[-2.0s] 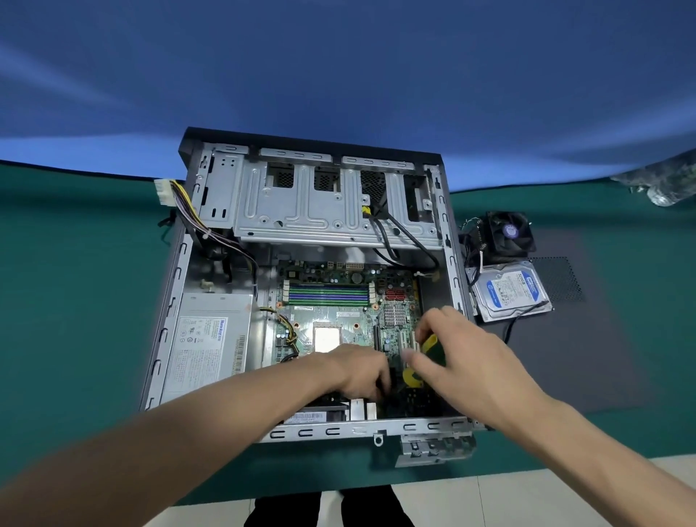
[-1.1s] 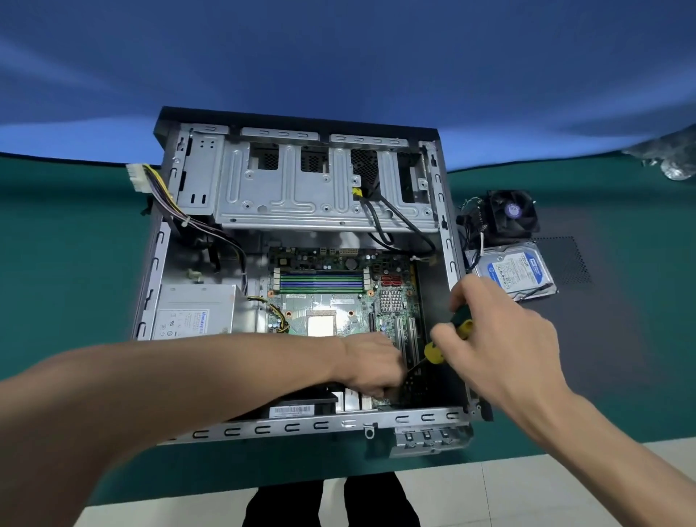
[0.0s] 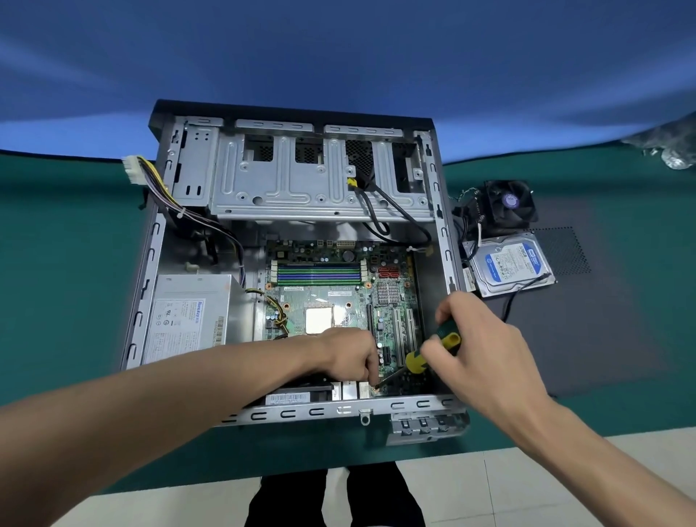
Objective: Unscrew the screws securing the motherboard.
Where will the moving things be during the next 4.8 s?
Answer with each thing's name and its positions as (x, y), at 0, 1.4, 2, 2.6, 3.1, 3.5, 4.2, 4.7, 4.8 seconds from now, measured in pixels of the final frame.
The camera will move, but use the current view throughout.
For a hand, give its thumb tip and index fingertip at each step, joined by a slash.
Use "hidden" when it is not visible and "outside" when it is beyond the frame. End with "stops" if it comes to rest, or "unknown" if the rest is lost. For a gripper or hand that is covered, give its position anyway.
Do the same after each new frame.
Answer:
yellow and green screwdriver: (416, 362) (431, 351) (434, 347) (423, 362) (468, 252) (527, 269) (526, 263) (496, 278) (483, 287)
small silver screw: (373, 389) hidden hidden hidden hidden (451, 272) (464, 271) hidden hidden
left hand: (360, 366)/(377, 378) (393, 389)/(381, 372) (384, 371)/(380, 370) (364, 344)/(362, 338) (353, 275)/(358, 287) (475, 269)/(504, 287) (500, 258)/(501, 270) (498, 247)/(485, 257) (495, 252)/(478, 259)
right hand: (430, 340)/(439, 331) (436, 330)/(453, 319) (438, 324)/(456, 312) (450, 350)/(441, 339) (458, 273)/(471, 291) (486, 272)/(496, 280) (493, 269)/(506, 271) (477, 284)/(488, 286) (468, 291)/(481, 298)

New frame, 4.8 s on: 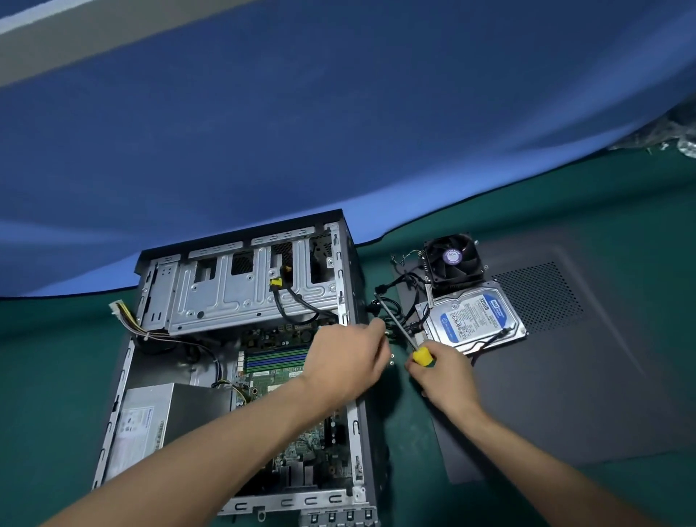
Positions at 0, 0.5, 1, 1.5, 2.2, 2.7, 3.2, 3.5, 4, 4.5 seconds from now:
yellow and green screwdriver: (422, 356) (402, 360) (401, 346) (305, 361) (307, 443) (303, 447) (294, 454) (293, 454) (299, 456) (302, 450)
left hand: (389, 332)/(373, 342) (376, 358)/(362, 363) (378, 344)/(383, 308) (317, 352)/(320, 355) (327, 422)/(333, 434) (327, 426)/(338, 439) stops
right hand: (408, 362)/(419, 369) (401, 361)/(403, 363) (376, 348)/(401, 359) (319, 342)/(331, 337) (307, 414)/(311, 415) (298, 415)/(309, 417) (292, 434)/(297, 415) (292, 438)/(293, 422) (290, 426)/(299, 413) (299, 423)/(296, 410)

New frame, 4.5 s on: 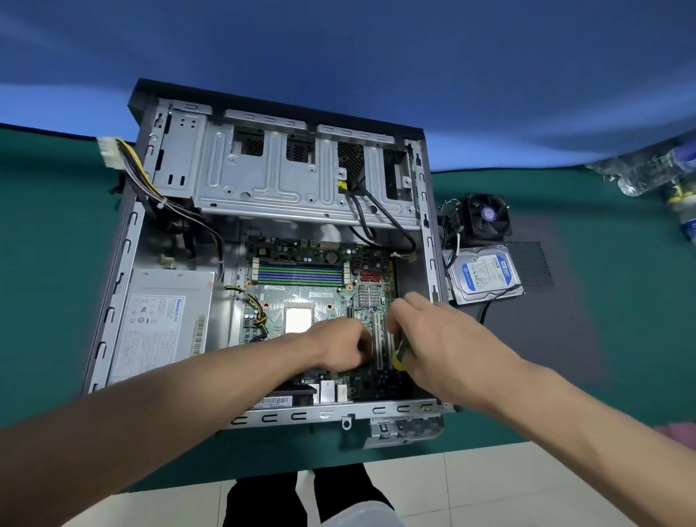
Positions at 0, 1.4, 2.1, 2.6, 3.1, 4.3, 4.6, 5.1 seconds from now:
yellow and green screwdriver: (398, 361) (409, 363) (405, 362) (403, 364) (427, 362) (516, 304) (513, 298) (458, 309)
small silver screw: hidden hidden hidden hidden hidden (477, 310) (490, 300) hidden
left hand: (356, 354)/(364, 360) (360, 353)/(365, 363) (362, 374)/(357, 377) unknown
right hand: (395, 335)/(388, 322) (401, 321)/(409, 325) (397, 335)/(406, 330) (400, 352)/(403, 332) (432, 336)/(438, 329) (475, 309)/(485, 313) (481, 299)/(492, 308) (444, 311)/(457, 326)

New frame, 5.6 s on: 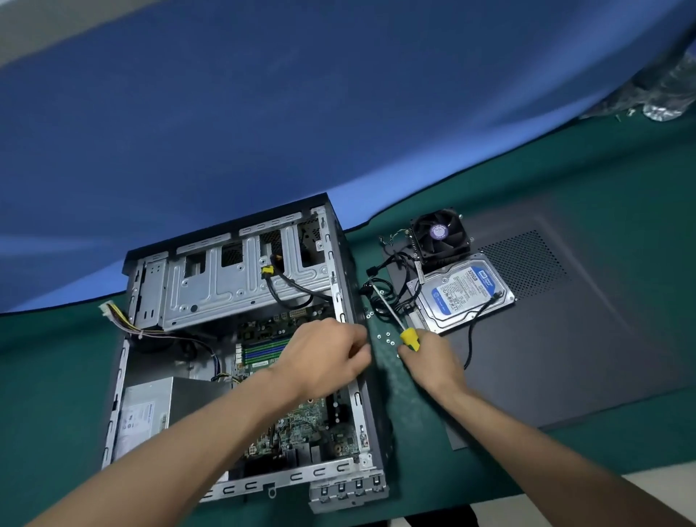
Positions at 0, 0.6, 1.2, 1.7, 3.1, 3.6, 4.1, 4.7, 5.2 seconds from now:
yellow and green screwdriver: (410, 339) (316, 353) (161, 376) (156, 403) (174, 447) (163, 452) (173, 449) (175, 448) (178, 443)
left hand: (366, 338)/(348, 354) (265, 333)/(256, 325) (165, 383)/(178, 372) (171, 395)/(146, 412) (178, 390)/(162, 407) (181, 392)/(163, 407) (176, 389)/(166, 403) (176, 390)/(164, 405) (179, 392)/(159, 409)
right hand: (401, 343)/(402, 348) (309, 364)/(321, 373) (175, 344)/(176, 345) (165, 360)/(165, 365) (171, 424)/(181, 420) (155, 440)/(162, 411) (176, 442)/(170, 420) (160, 428)/(173, 402) (167, 408)/(183, 401)

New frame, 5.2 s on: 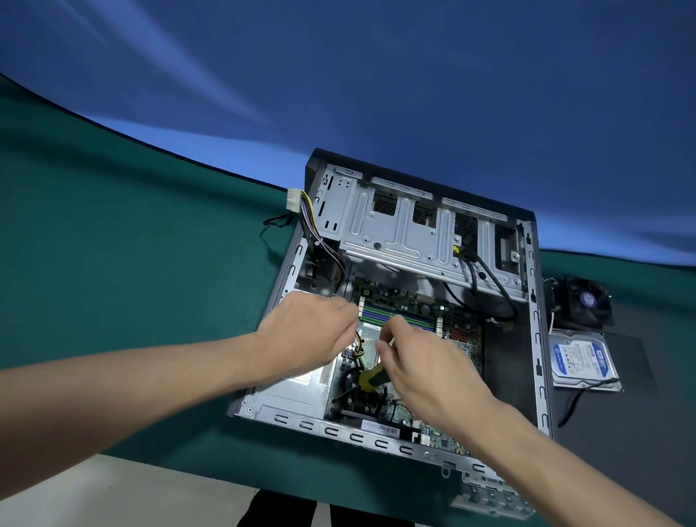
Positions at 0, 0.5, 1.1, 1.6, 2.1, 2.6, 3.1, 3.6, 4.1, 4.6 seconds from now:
yellow and green screwdriver: (370, 379) (362, 376) (362, 373) (366, 372) (367, 373) (372, 373) (377, 373) (372, 374) (425, 362) (432, 368)
left hand: (351, 323)/(335, 331) (351, 325)/(336, 329) (348, 327)/(335, 330) (353, 320)/(335, 330) (354, 320)/(336, 330) (356, 316)/(335, 329) (357, 317)/(337, 330) (358, 319)/(340, 328) (356, 352)/(358, 351) (350, 382)/(340, 385)
right hand: (371, 338)/(381, 338) (355, 334)/(367, 341) (362, 345)/(353, 322) (372, 339)/(375, 320) (370, 337)/(371, 332) (373, 338)/(377, 326) (380, 347)/(383, 332) (374, 346)/(375, 337) (460, 342)/(461, 341) (467, 351)/(469, 350)

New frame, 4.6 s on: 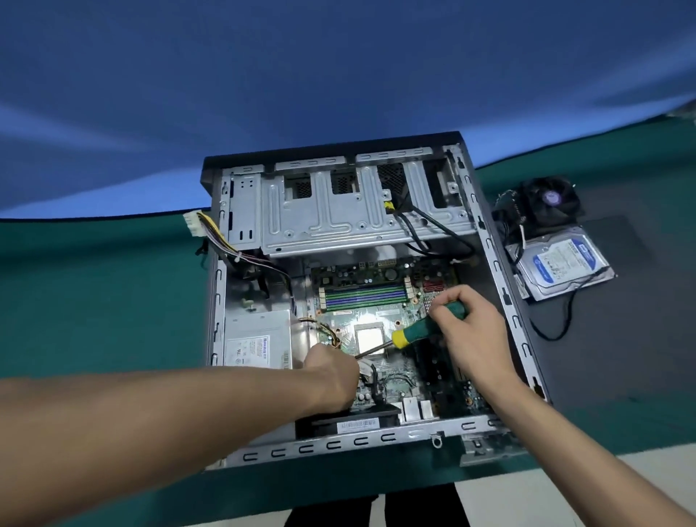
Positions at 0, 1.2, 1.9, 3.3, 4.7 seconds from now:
yellow and green screwdriver: (401, 338) (401, 339) (390, 343) (573, 260) (504, 326)
left hand: (338, 375)/(326, 384) (333, 380)/(334, 376) (336, 358)/(332, 363) (533, 277)/(511, 275) (527, 283)/(511, 297)
right hand: (432, 307)/(431, 306) (431, 309)/(429, 309) (405, 328)/(418, 318) (511, 281)/(522, 291) (493, 319)/(510, 342)

